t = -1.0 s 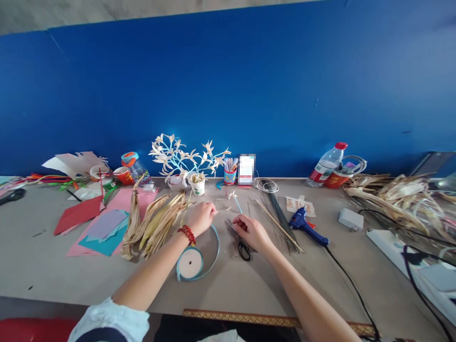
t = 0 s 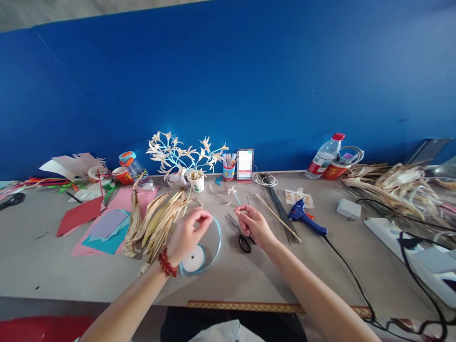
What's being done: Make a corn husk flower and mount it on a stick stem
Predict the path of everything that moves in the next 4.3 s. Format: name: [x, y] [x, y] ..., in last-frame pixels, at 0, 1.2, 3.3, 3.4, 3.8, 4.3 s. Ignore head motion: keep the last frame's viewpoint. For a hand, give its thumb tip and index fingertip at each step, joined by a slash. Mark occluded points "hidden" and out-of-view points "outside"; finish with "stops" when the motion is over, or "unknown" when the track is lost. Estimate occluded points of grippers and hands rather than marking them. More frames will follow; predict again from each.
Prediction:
thin corn husk strip: hidden hidden hidden hidden [173, 209] [210, 206]
left hand: [211, 217]/[213, 220] [228, 226]/[228, 223] unknown
right hand: [236, 210]/[236, 212] [241, 219]/[235, 205] [211, 215]/[203, 206] [214, 214]/[207, 208] [226, 227]/[220, 222] [218, 226]/[214, 218]

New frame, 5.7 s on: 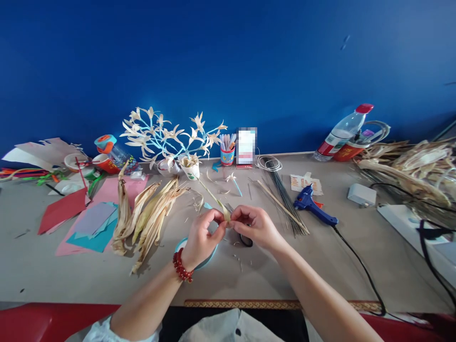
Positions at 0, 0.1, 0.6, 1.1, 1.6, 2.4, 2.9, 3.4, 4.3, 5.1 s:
thin corn husk strip: [218, 202] [218, 203] [216, 204] [215, 203] [214, 205] [218, 204] [220, 206] [225, 217] [254, 183] [265, 203]
left hand: [224, 222]/[224, 226] [224, 223]/[224, 227] [224, 223]/[225, 227] [222, 224]/[222, 227] [222, 225]/[224, 229] [226, 226]/[227, 231] [225, 228]/[226, 232] [227, 230]/[226, 236] [183, 214]/[186, 214] [231, 214]/[231, 223]
right hand: [229, 223]/[234, 226] [229, 224]/[233, 226] [230, 225]/[233, 227] [232, 226]/[232, 228] [230, 226]/[232, 227] [235, 229]/[238, 230] [234, 229]/[239, 231] [238, 224]/[241, 228] [250, 200]/[254, 203] [238, 208]/[237, 214]

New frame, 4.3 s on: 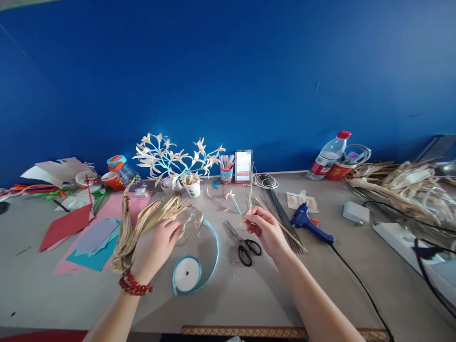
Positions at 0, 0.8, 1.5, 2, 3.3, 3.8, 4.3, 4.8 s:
thin corn husk strip: [250, 199] [261, 219] [255, 211] [250, 212] [243, 231] [262, 228] [247, 222] [235, 235]
pair of wooden sticks: [285, 228] [285, 228] [285, 228] [274, 215] [221, 219] [223, 224] [227, 221] [233, 216]
left hand: [184, 229]/[187, 228] [230, 229]/[229, 238] [231, 232]/[227, 235] [227, 235]/[225, 241] [230, 233]/[228, 238] [229, 235]/[231, 242] [230, 235]/[229, 241] [229, 232]/[226, 237]
right hand: [247, 215]/[251, 218] [235, 223]/[235, 229] [257, 215]/[254, 218] [281, 224]/[281, 224] [232, 230]/[238, 248] [232, 231]/[237, 255] [237, 232]/[242, 256] [242, 231]/[246, 256]

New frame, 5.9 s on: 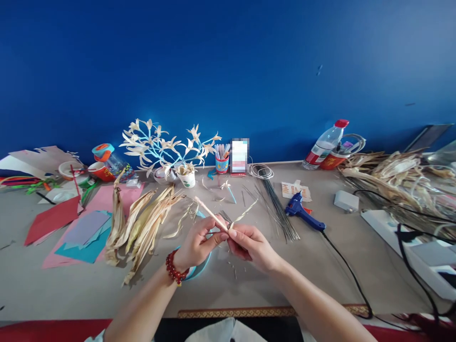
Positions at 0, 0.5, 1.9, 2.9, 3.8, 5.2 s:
thin corn husk strip: [244, 214] [243, 215] [247, 210] [253, 209] [235, 210] [235, 217]
pair of wooden sticks: [217, 220] [222, 215] [239, 204] [223, 209] [224, 212] [226, 211]
left hand: [226, 234]/[227, 237] [226, 233]/[226, 233] [223, 225]/[220, 227] [225, 222]/[224, 227] [224, 225]/[222, 229] [225, 228]/[225, 229]
right hand: [229, 229]/[236, 250] [234, 227]/[240, 250] [246, 214]/[243, 235] [231, 222]/[235, 241] [236, 226]/[241, 250] [237, 225]/[242, 249]

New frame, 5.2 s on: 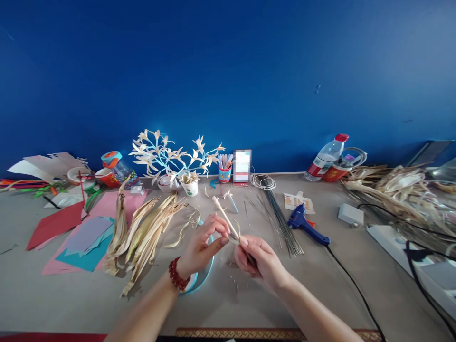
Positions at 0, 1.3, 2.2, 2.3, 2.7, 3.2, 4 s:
thin corn husk strip: [238, 228] [232, 239] [238, 240] [240, 238] [242, 206] [246, 211] [248, 220]
pair of wooden sticks: [229, 221] [221, 228] [241, 220] [248, 215] [229, 212] [239, 210] [221, 223]
left hand: [227, 238]/[227, 239] [230, 245]/[227, 246] [225, 238]/[221, 243] [224, 237]/[220, 241] [221, 233]/[217, 236] [226, 233]/[223, 234] [228, 236]/[228, 239]
right hand: [240, 236]/[245, 261] [234, 241]/[242, 266] [250, 234]/[262, 261] [258, 229]/[268, 255] [236, 229]/[239, 239] [246, 223]/[245, 245] [230, 236]/[236, 256]

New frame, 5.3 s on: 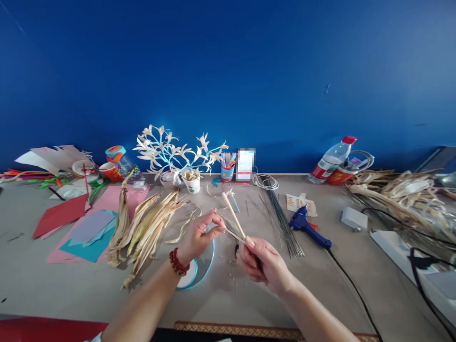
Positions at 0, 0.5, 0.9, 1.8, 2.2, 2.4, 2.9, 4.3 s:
thin corn husk strip: [234, 235] [233, 230] [235, 241] [232, 207] [247, 217] [263, 212] [215, 206] [199, 215]
pair of wooden sticks: [237, 221] [224, 227] [233, 222] [264, 211] stops
black-handled scissors: [238, 249] [238, 249] [238, 249] [238, 249] [238, 249] [238, 249] [240, 247] [221, 236]
left hand: [223, 226]/[221, 230] [233, 243]/[232, 245] [227, 234]/[224, 238] [218, 221]/[218, 223] [229, 231]/[227, 235] [233, 233]/[230, 239] [226, 233]/[224, 235] [208, 218]/[212, 221]
right hand: [248, 237]/[254, 263] [237, 241]/[244, 265] [245, 238]/[254, 265] [255, 212]/[253, 209] [233, 226]/[235, 232] [245, 218]/[247, 225] [247, 253]/[251, 248] [220, 249]/[227, 247]

